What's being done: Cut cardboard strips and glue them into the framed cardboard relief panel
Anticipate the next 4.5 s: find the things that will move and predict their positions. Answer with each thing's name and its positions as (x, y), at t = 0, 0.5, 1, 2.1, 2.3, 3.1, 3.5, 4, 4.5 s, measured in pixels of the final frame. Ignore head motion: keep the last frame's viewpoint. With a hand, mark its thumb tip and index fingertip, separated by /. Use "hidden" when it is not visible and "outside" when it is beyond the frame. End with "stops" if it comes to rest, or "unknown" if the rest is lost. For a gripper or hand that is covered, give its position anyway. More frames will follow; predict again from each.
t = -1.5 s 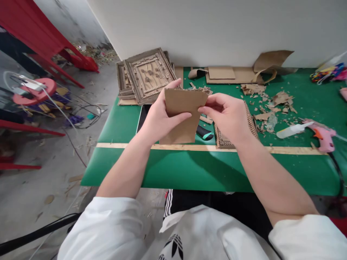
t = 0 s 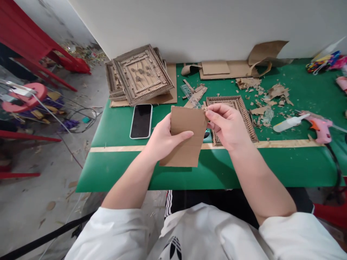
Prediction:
corrugated cardboard sheet: (185, 139) (191, 142) (191, 144) (176, 127) (181, 127) (185, 126) stops
narrow cardboard strip: (206, 114) (201, 115) (203, 112) (221, 112) (217, 120) (225, 134) (221, 139) (215, 135) (226, 139)
left hand: (192, 132)/(185, 115) (196, 120)/(195, 118) (191, 116)/(187, 107) (184, 129)/(185, 110) (198, 135)/(193, 116) (222, 136)/(224, 136) (223, 133)/(217, 136) (222, 137)/(220, 127) (228, 140)/(226, 137)
right hand: (204, 112)/(203, 111) (206, 116)/(201, 112) (199, 121)/(197, 108) (223, 115)/(216, 105) (221, 125)/(215, 115) (231, 136)/(226, 135) (237, 142)/(234, 141) (275, 130)/(277, 127) (230, 140)/(226, 136)

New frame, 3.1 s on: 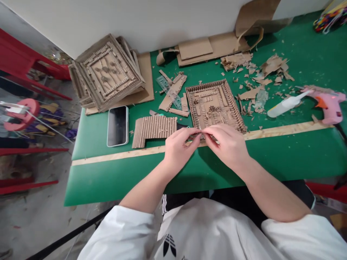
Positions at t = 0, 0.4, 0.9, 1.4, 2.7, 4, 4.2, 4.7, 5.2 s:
narrow cardboard strip: (201, 132) (194, 139) (191, 133) (203, 137) (199, 136) (202, 141) (198, 139) (197, 142) (198, 142)
left hand: (198, 134)/(201, 133) (196, 132)/(192, 134) (199, 136)/(197, 124) (204, 139)/(202, 135) (195, 135)/(201, 134) (206, 142)/(205, 144) (203, 141)/(204, 138) (201, 142)/(201, 142) (203, 140)/(200, 142)
right hand: (207, 134)/(202, 132) (213, 141)/(207, 141) (266, 117)/(268, 114) (207, 138)/(202, 133) (205, 140)/(202, 138) (207, 142)/(206, 141) (208, 140)/(206, 138) (207, 142)/(203, 141) (202, 144)/(202, 141)

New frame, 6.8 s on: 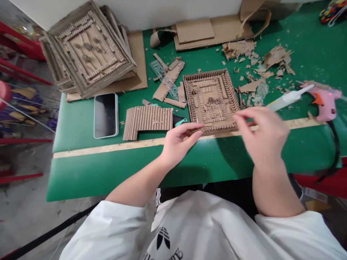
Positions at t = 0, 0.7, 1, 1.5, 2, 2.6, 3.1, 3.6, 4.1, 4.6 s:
narrow cardboard strip: (194, 131) (195, 134) (195, 128) (202, 132) (204, 132) (205, 134) (204, 130) (202, 130) (203, 133) (200, 135)
left hand: (203, 133)/(203, 127) (200, 129)/(198, 130) (195, 127)/(199, 122) (203, 136)/(197, 120) (206, 138)/(203, 128) (206, 138)/(206, 133) (198, 132)/(199, 129) (198, 133)/(200, 123) (205, 137)/(199, 128) (202, 136)/(203, 134)
right hand: (236, 120)/(235, 116) (207, 137)/(208, 136) (265, 107)/(257, 100) (210, 137)/(206, 134) (210, 132)/(207, 132) (209, 133)/(208, 134) (210, 132)/(208, 127) (202, 136)/(202, 131) (211, 136)/(206, 132) (208, 136)/(205, 133)

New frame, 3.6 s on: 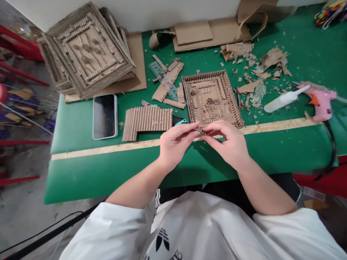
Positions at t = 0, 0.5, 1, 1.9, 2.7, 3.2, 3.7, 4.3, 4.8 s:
narrow cardboard strip: (201, 131) (203, 134) (200, 135) (196, 123) (213, 120) (198, 110) (196, 113) (194, 114) (200, 111)
left hand: (198, 133)/(199, 123) (204, 137)/(199, 128) (202, 136)/(203, 135) (203, 121)/(203, 117) (212, 120)/(218, 96) (187, 104)/(194, 105) (188, 108)/(197, 111) (187, 111)/(197, 113) (197, 110)/(200, 112)
right hand: (202, 137)/(201, 132) (210, 136)/(205, 132) (207, 136)/(204, 133) (261, 108)/(257, 106) (222, 120)/(216, 116) (205, 113)/(203, 113) (200, 116)/(200, 117) (217, 119)/(216, 118) (234, 113)/(233, 111)

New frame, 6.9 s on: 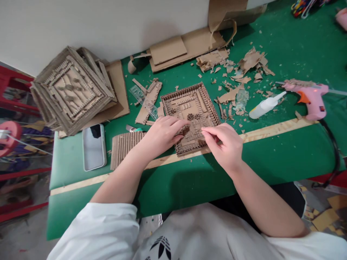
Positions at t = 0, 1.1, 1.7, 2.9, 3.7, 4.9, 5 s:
narrow cardboard strip: (184, 130) (186, 134) (196, 133) (180, 126) stops
left hand: (182, 133)/(188, 124) (189, 140)/(194, 114) (179, 130)/(185, 111) (170, 127)/(180, 123) (164, 125)/(177, 125) (175, 126)/(179, 125) (175, 127)/(178, 126)
right hand: (205, 133)/(201, 131) (194, 141)/(189, 134) (196, 136)/(194, 131) (184, 127)/(184, 126) (184, 127)/(184, 126) (182, 128)/(180, 124) (182, 128)/(180, 124)

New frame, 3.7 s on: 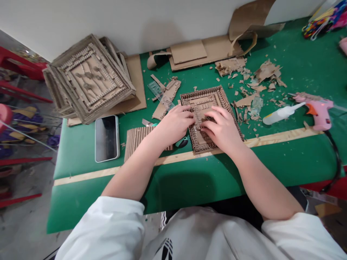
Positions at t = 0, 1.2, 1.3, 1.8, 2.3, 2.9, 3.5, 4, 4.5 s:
narrow cardboard strip: (197, 124) (204, 123) (205, 123) (207, 125) (209, 127) (212, 116) (212, 120) stops
left hand: (184, 122)/(195, 123) (202, 124)/(204, 123) (203, 124)/(203, 124) (205, 126)/(205, 128) (205, 129)/(208, 131) (208, 117)/(208, 114) (210, 121)/(209, 119) (213, 125)/(213, 114) (212, 125)/(212, 114)
right hand: (204, 126)/(201, 125) (209, 126)/(206, 122) (209, 126)/(207, 123) (210, 126)/(210, 125) (210, 128)/(212, 128) (219, 122)/(214, 116) (211, 125)/(208, 115) (214, 124)/(212, 113) (214, 124)/(212, 115)

